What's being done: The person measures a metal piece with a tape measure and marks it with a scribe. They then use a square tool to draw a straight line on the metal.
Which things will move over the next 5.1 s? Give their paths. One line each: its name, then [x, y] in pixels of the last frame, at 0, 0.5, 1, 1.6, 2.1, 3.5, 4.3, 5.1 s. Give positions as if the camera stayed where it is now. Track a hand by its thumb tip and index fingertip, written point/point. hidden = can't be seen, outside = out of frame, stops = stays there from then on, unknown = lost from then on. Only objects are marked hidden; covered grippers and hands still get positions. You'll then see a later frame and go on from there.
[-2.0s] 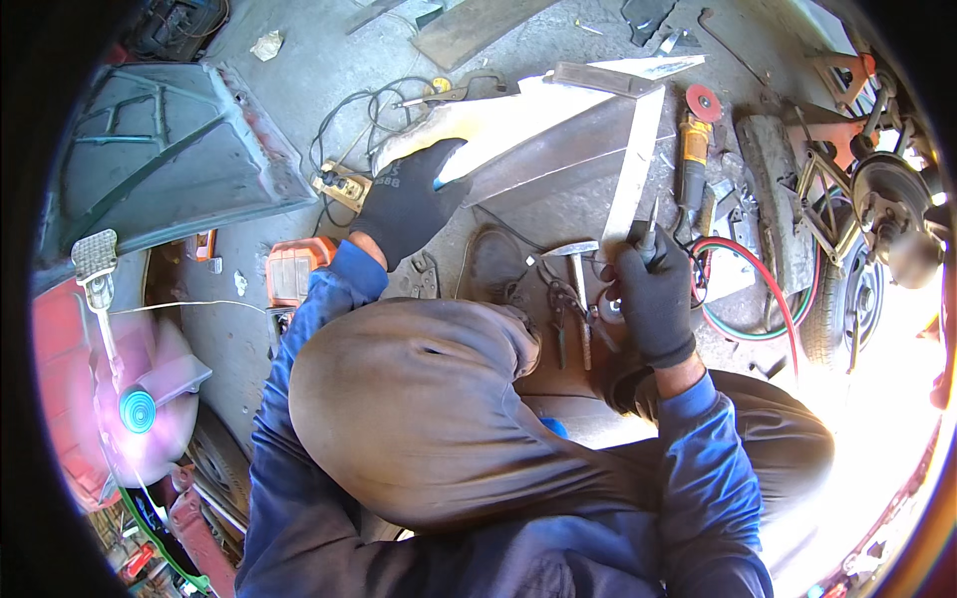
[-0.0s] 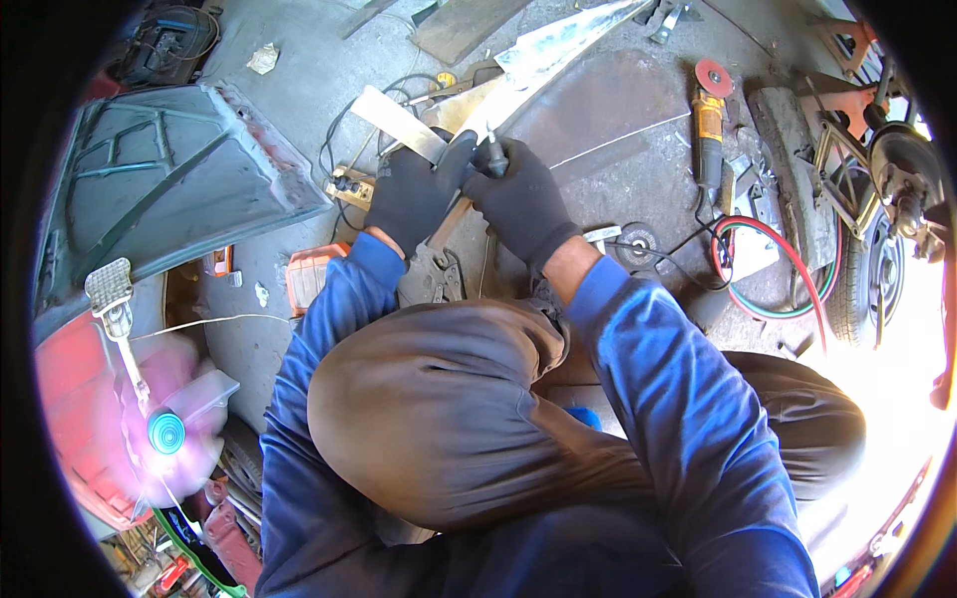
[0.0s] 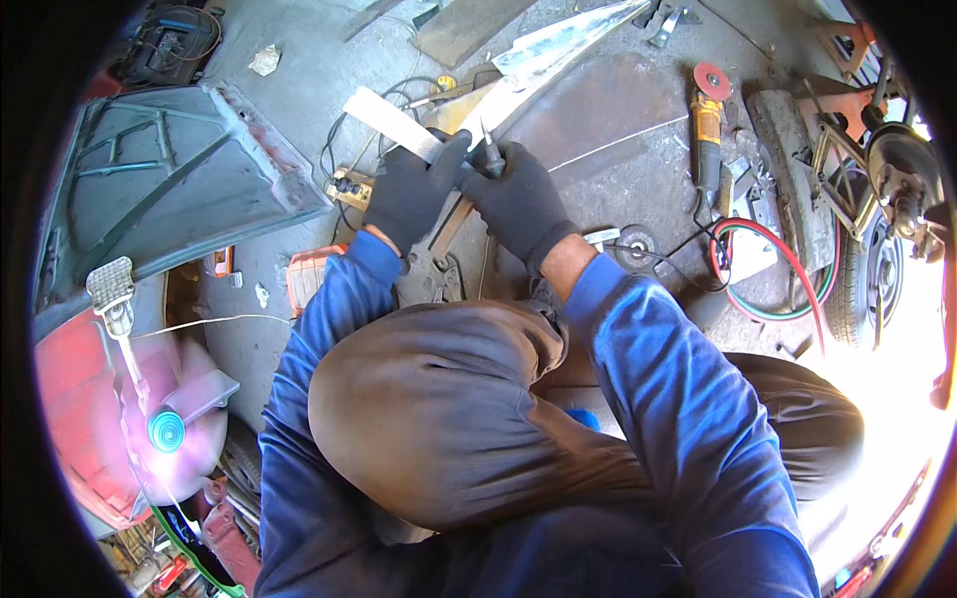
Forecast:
tapered sheet metal piece: [516, 79] [687, 58] [752, 476] [770, 430] [773, 418] [699, 391] [694, 407] [677, 410]
steel try square: [426, 145] [240, 274] [638, 433] [671, 393] [692, 357] [689, 380] [675, 382] [668, 358]
pointed metal scribe: [490, 149] [543, 324] [707, 510] [709, 457] [822, 431] [763, 271] [752, 342] [724, 373]
left hand: [441, 168]/[456, 139] [294, 230]/[335, 106] [634, 528]/[631, 482] [614, 525]/[680, 479] [573, 437]/[691, 409] [574, 443]/[667, 419] [573, 443]/[657, 433] [571, 434]/[652, 420]
right hand: [461, 167]/[483, 164] [394, 431]/[435, 407] [645, 530]/[627, 519] [664, 489]/[639, 480] [807, 443]/[840, 408] [759, 339]/[744, 309] [727, 395]/[765, 323] [702, 430]/[753, 374]

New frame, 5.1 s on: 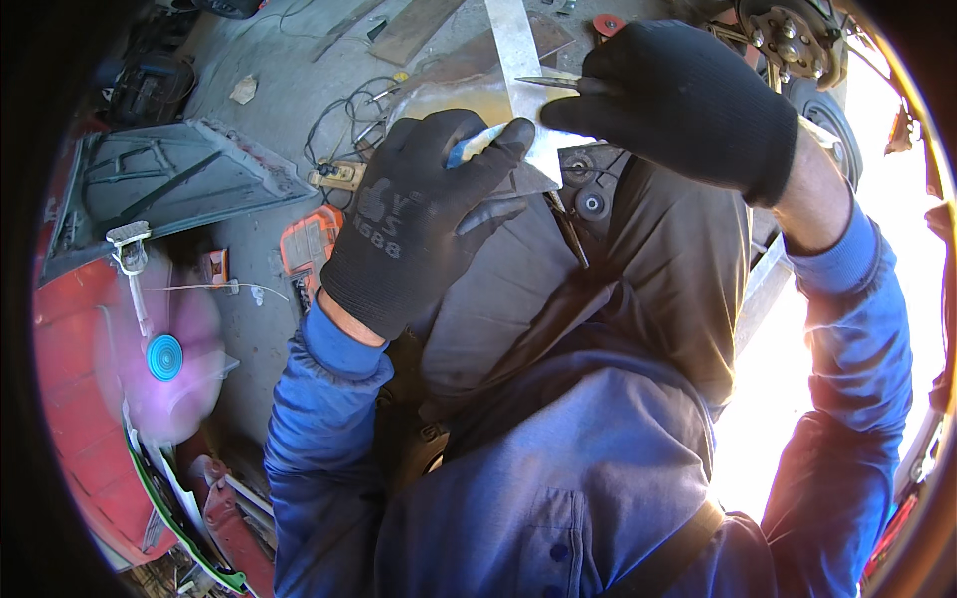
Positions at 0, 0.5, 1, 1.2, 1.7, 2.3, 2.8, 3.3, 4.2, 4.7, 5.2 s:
tapered sheet metal piece: [556, 132] [551, 135] [575, 115] [578, 127] [578, 147] [570, 182] [604, 154] [544, 182] [441, 164] [422, 150] [463, 126]
steel try square: [526, 93] [522, 98] [514, 74] [512, 79] [517, 95] [530, 125] [509, 93] [473, 126] [476, 144] [461, 135] [417, 127]
pointed metal scribe: [565, 84] [562, 78] [549, 51] [546, 59] [549, 79] [559, 119] [559, 39] [513, 100] [481, 144] [474, 136] [426, 118]
left hand: [502, 211]/[532, 130] [504, 197]/[512, 108] [495, 191]/[524, 109] [494, 194]/[525, 111] [471, 210]/[512, 125] [480, 233]/[517, 159] [424, 184]/[466, 119] [451, 248]/[465, 171] [440, 281]/[450, 204] [469, 267]/[444, 174] [441, 165]/[430, 181]
right hand: [568, 117]/[611, 102] [562, 109]/[627, 103] [554, 95]/[604, 83] [556, 100]/[604, 91] [576, 105]/[606, 104] [578, 162]/[597, 159] [612, 115]/[593, 112] [524, 143]/[527, 136] [515, 155]/[525, 142] [498, 156]/[520, 128] [450, 124]/[460, 91]

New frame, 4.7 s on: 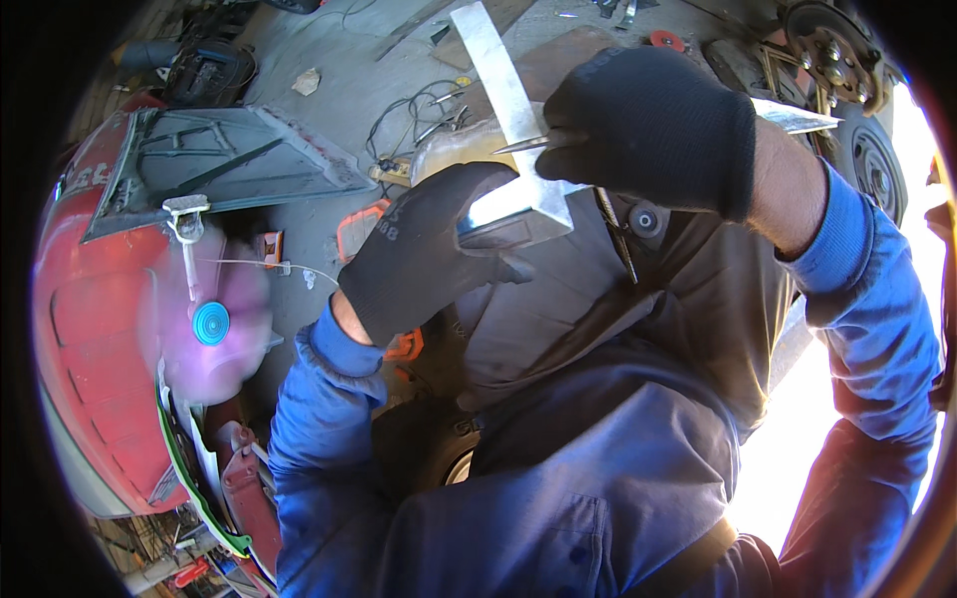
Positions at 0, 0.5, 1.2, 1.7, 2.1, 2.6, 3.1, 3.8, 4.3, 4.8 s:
tapered sheet metal piece: [486, 152] [525, 134] [523, 78] [502, 90] [504, 92] [506, 95] [498, 99] stops
steel try square: [523, 142] [482, 131] [443, 139] [435, 155] [441, 142] [443, 143] stops
pointed metal scribe: [535, 144] [491, 123] [528, 188] [513, 190] [522, 177] [526, 173] [528, 171] [539, 168] stops
left hand: [523, 266]/[506, 177] [503, 169]/[492, 183] [466, 165]/[469, 172] [439, 196]/[444, 151] [447, 179]/[459, 146] [469, 159]/[467, 160] [472, 159]/[459, 182] [480, 155]/[478, 162] [478, 165]/[482, 155] [483, 155]/[477, 164]
right hand: [556, 164]/[579, 140] [513, 131]/[524, 101] [489, 219]/[497, 226] [474, 217]/[488, 223] [479, 210]/[490, 219] [480, 208]/[487, 215] [484, 211]/[490, 206] [491, 199]/[509, 219] stops

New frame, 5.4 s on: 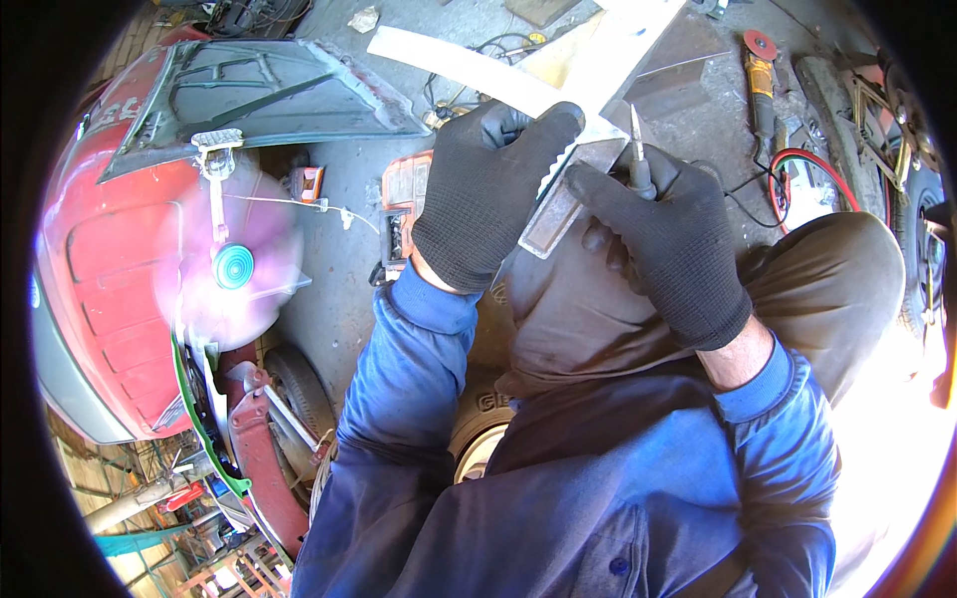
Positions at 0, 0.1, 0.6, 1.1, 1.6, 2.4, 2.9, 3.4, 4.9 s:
tapered sheet metal piece: [603, 60] [603, 60] [605, 47] [605, 47] [612, 40] [606, 35] [599, 28] [610, 28] [602, 50]
steel try square: [535, 99] [536, 99] [533, 99] [530, 98] [529, 96] [523, 99] [512, 107] [519, 120] [692, 43]
pointed metal scribe: [639, 151] [638, 155] [704, 181] [632, 122] [593, 104] [592, 100] [691, 162] [634, 145] [779, 109]
left hand: [576, 126]/[561, 145] [573, 127]/[559, 146] [572, 123]/[567, 141] [574, 122]/[572, 140] [577, 124]/[575, 133] [564, 125]/[568, 128] [550, 121]/[553, 140] [556, 137]/[545, 178] [549, 155]/[551, 167]
right hand: [582, 181]/[596, 210] [588, 182]/[598, 201] [671, 211]/[670, 183] [688, 180]/[657, 124] [665, 140]/[629, 104] [668, 138]/[629, 101] [720, 197]/[707, 159] [602, 177]/[621, 200] [736, 124]/[723, 148]

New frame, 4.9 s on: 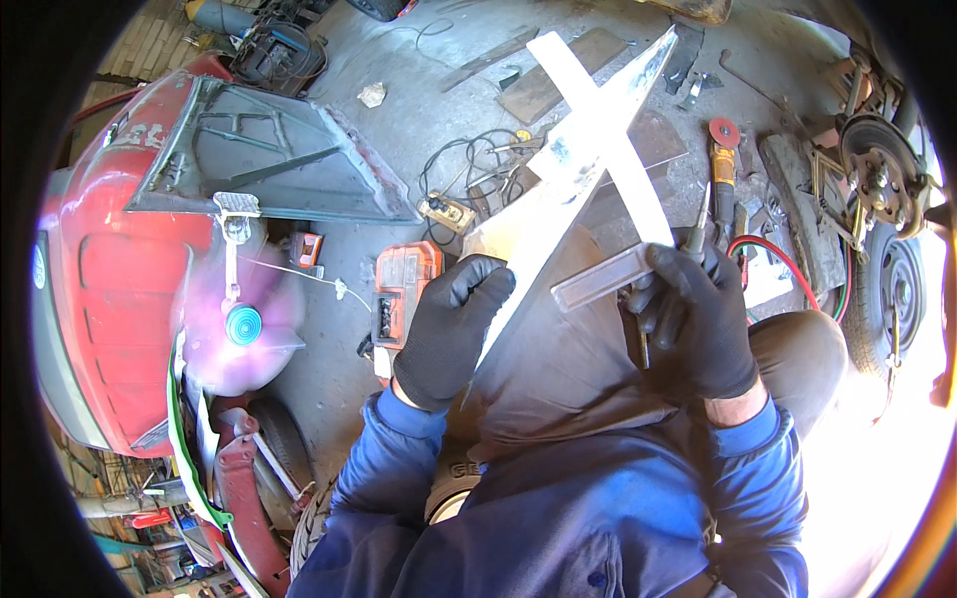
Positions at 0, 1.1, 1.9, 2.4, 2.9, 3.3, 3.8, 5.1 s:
tapered sheet metal piece: [556, 187] [539, 221] [516, 198] [548, 222] [525, 221] [336, 218] [553, 127] [553, 186]
steel try square: [628, 179] [527, 275] [510, 289] [556, 256] [655, 215] [708, 275] [678, 279] hidden
pointed metal scribe: [698, 229] [572, 315] [575, 327] [609, 296] hidden hidden hidden [615, 244]
left hand: [508, 279]/[511, 285] [512, 278]/[525, 247] [495, 267]/[501, 216] [509, 283]/[521, 254] [493, 287]/[502, 261] [292, 171]/[284, 124] [549, 117]/[546, 106] [496, 146]/[505, 139]
right hand: [657, 248]/[647, 268] [551, 351]/[544, 297] [548, 356]/[553, 366] [582, 323]/[583, 338] [670, 282]/[669, 301] [722, 259]/[727, 269] [694, 307]/[696, 304] [615, 251]/[605, 222]

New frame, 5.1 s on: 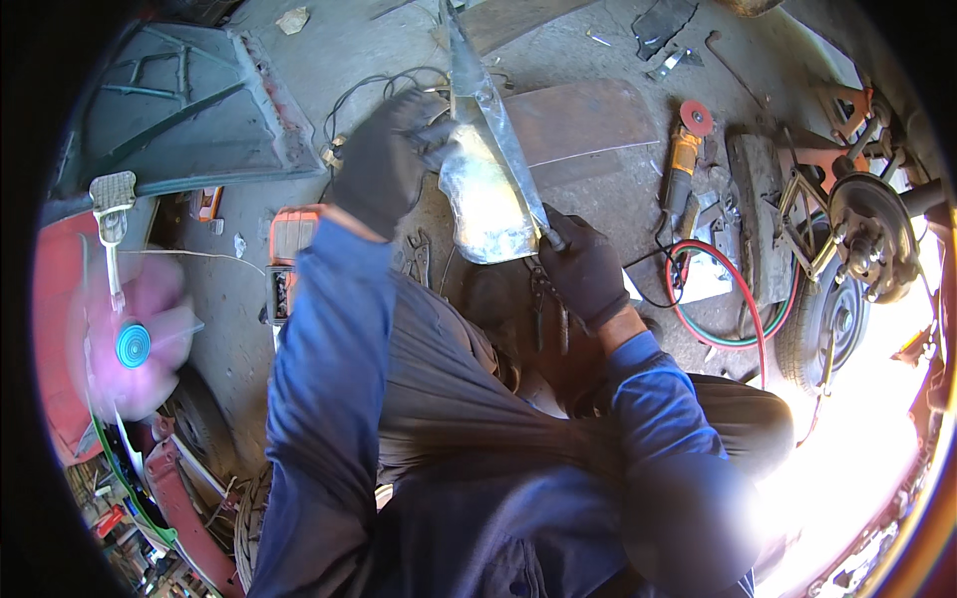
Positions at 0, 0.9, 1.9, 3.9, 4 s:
pointed metal scribe: [549, 235] hidden [702, 236] [888, 330] [906, 327]
left hand: [413, 103]/[428, 92] [473, 362]/[477, 356] [425, 269]/[424, 258] [492, 58]/[490, 12] [495, 3]/outside
right hand: [548, 243]/[540, 207] [579, 230]/[583, 206] [677, 237]/[679, 216] [868, 354]/[892, 326] [902, 338]/[926, 310]

